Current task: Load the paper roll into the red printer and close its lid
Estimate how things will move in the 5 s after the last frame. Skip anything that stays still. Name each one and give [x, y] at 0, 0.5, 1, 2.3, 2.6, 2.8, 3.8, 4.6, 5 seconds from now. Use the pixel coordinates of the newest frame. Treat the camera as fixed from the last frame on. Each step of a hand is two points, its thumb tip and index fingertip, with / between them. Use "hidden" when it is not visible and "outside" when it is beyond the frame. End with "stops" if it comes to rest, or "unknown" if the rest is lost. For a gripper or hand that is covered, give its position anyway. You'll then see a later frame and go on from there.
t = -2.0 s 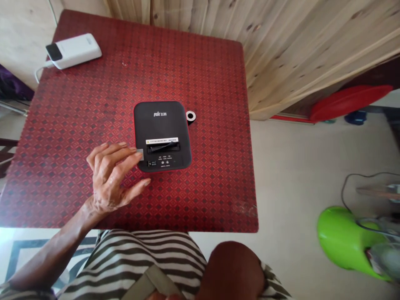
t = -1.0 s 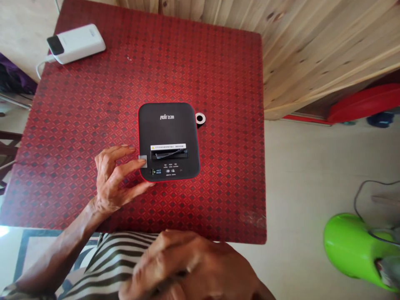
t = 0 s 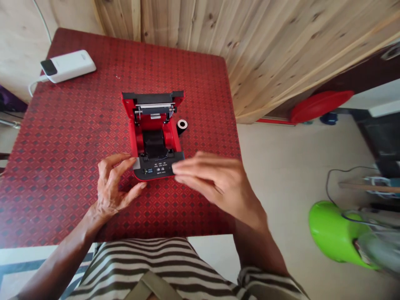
black paper roll with white end: [154, 140] [149, 145] [149, 143] [187, 153] stops
black paper roll with white end: [181, 127] [181, 127] [181, 127] [181, 127] [181, 127] [182, 125] [149, 139] [154, 140] hidden
left hand: [143, 181]/[135, 160] [143, 182]/[134, 158] [143, 180]/[135, 158] [145, 176]/[136, 150] [144, 173]/[136, 149] [146, 174]/[137, 150] [148, 178]/[137, 151] [139, 144]/[122, 85] [155, 176]/[151, 128]
right hand: [173, 174]/[169, 176] [152, 132]/[142, 136] [154, 135]/[145, 140] [191, 160]/[183, 145] [185, 135]/[181, 118] [179, 133]/[174, 121] [157, 132]/[145, 136] [159, 154]/[149, 159] [166, 160]/[155, 166]

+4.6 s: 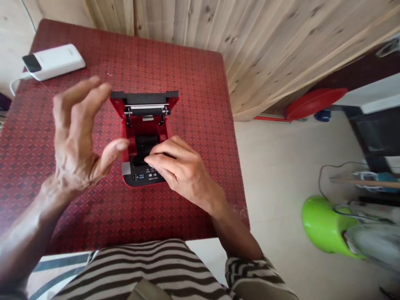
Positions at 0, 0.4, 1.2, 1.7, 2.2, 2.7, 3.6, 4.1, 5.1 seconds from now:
black paper roll with white end: [147, 143] hidden hidden hidden hidden hidden [142, 144] [142, 141] [182, 127]
left hand: [129, 150]/[107, 85] [147, 184]/[141, 132] [154, 182]/[146, 148] [133, 188]/[125, 174] [130, 183]/[125, 170] [131, 179]/[125, 167] [135, 183]/[129, 167] [136, 183]/[128, 165] [138, 184]/[128, 165]
right hand: [152, 159]/[142, 164] [160, 165]/[148, 171] [166, 170]/[161, 167] [126, 215]/[135, 217] [122, 214]/[133, 215] [128, 224]/[141, 229] [143, 133]/[136, 135] [147, 140]/[136, 138] [174, 135]/[183, 122]

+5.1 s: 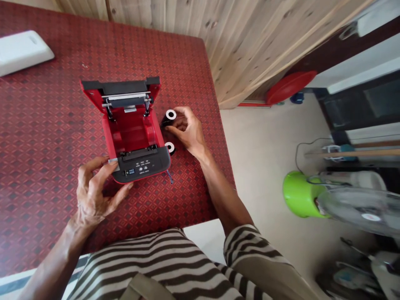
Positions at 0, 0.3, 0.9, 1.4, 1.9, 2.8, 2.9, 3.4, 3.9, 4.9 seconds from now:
black paper roll with white end: [169, 148] [169, 148] [186, 137] [135, 139] [133, 138] hidden hidden hidden hidden [132, 138]
left hand: [130, 181]/[115, 162] [130, 181]/[114, 162] [130, 181]/[115, 162] [129, 183]/[118, 163] [129, 183]/[118, 163] [134, 171]/[124, 129] [139, 180]/[130, 142] [141, 177]/[133, 148] [126, 182]/[117, 167] [126, 182]/[115, 164]
right hand: [162, 127]/[170, 114] [172, 154]/[170, 144] [173, 149]/[175, 136] [137, 135]/[132, 144] [142, 135]/[127, 144] [150, 159]/[138, 166] [150, 159]/[140, 165] [151, 160]/[139, 162] [173, 155]/[166, 153] [139, 135]/[131, 137]

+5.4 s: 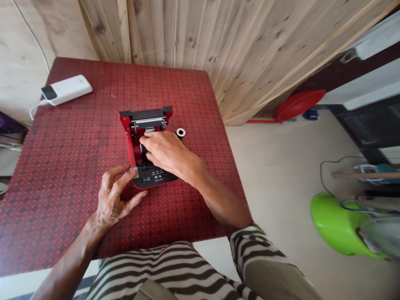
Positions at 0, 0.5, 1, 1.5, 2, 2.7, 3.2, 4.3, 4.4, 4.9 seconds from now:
black paper roll with white end: [148, 151] [190, 160] [182, 163] stops
black paper roll with white end: [180, 134] [180, 134] [180, 134] [185, 130] [150, 150] [147, 148] [148, 146] hidden hidden hidden
left hand: [141, 187]/[134, 171] [141, 186]/[134, 170] [142, 187]/[133, 169] [142, 186]/[135, 169] [144, 188]/[135, 168] [148, 188]/[137, 167] [141, 184]/[134, 168] [153, 192]/[148, 158] [154, 191]/[147, 158] [151, 188]/[142, 162]
right hand: [149, 147]/[141, 151] [183, 165]/[185, 158] [192, 157]/[185, 147] [179, 137]/[177, 126] [156, 147]/[145, 150] [154, 144]/[141, 149] [142, 167]/[139, 169] [161, 166]/[151, 168] [160, 168]/[150, 169] [183, 166]/[173, 163]

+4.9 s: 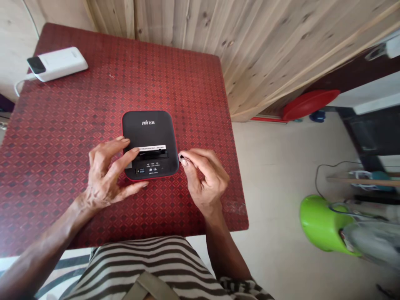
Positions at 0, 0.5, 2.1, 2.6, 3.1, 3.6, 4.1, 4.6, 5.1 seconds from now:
red and black printer: [150, 145] [148, 136] stops
black paper roll with white end: [182, 157] [182, 157] [182, 157] [182, 157] [182, 157] [182, 157] [182, 157] [213, 157] [146, 137]
black paper roll with white end: hidden hidden [143, 140] [145, 140] [207, 120] [181, 128] stops
left hand: [146, 180]/[138, 152] [134, 177]/[128, 164] [135, 178]/[128, 160] [135, 177]/[127, 159] [135, 177]/[127, 159] [132, 175]/[126, 157] [134, 176]/[126, 156] [136, 178]/[126, 160] [135, 178]/[130, 157]
right hand: [183, 160]/[173, 156] [180, 167]/[174, 161] [138, 136]/[134, 135] [147, 140]/[138, 139] [180, 129]/[188, 112] [167, 133]/[171, 125] [181, 162]/[181, 152] [195, 171]/[190, 154] [153, 135]/[141, 137]

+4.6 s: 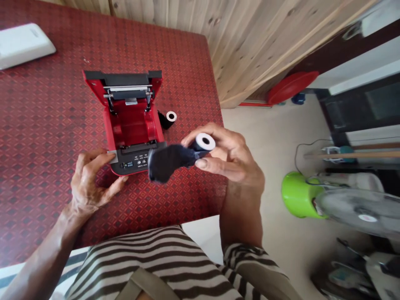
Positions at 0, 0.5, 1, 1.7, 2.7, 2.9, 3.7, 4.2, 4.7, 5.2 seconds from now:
red and black printer: [132, 128] [132, 128] [132, 128] [132, 128] [135, 136] [137, 137] [139, 143] [138, 143] [137, 143] [135, 140]
black paper roll with white end: [202, 144] [133, 129] [133, 134] [136, 137] stops
left hand: [126, 174]/[112, 155] [125, 174]/[116, 153] [125, 174]/[115, 151] [122, 151]/[100, 99] [138, 172]/[133, 143] [139, 173]/[126, 141] [143, 187]/[102, 151] [128, 180]/[117, 168] stops
right hand: [185, 161]/[179, 143] [139, 126]/[128, 130] [139, 124]/[131, 131] [137, 147]/[130, 156] [145, 158]/[128, 154] [167, 154]/[161, 139] [173, 163]/[156, 152] [173, 165]/[156, 154] [171, 166]/[158, 156] [178, 159]/[161, 149]

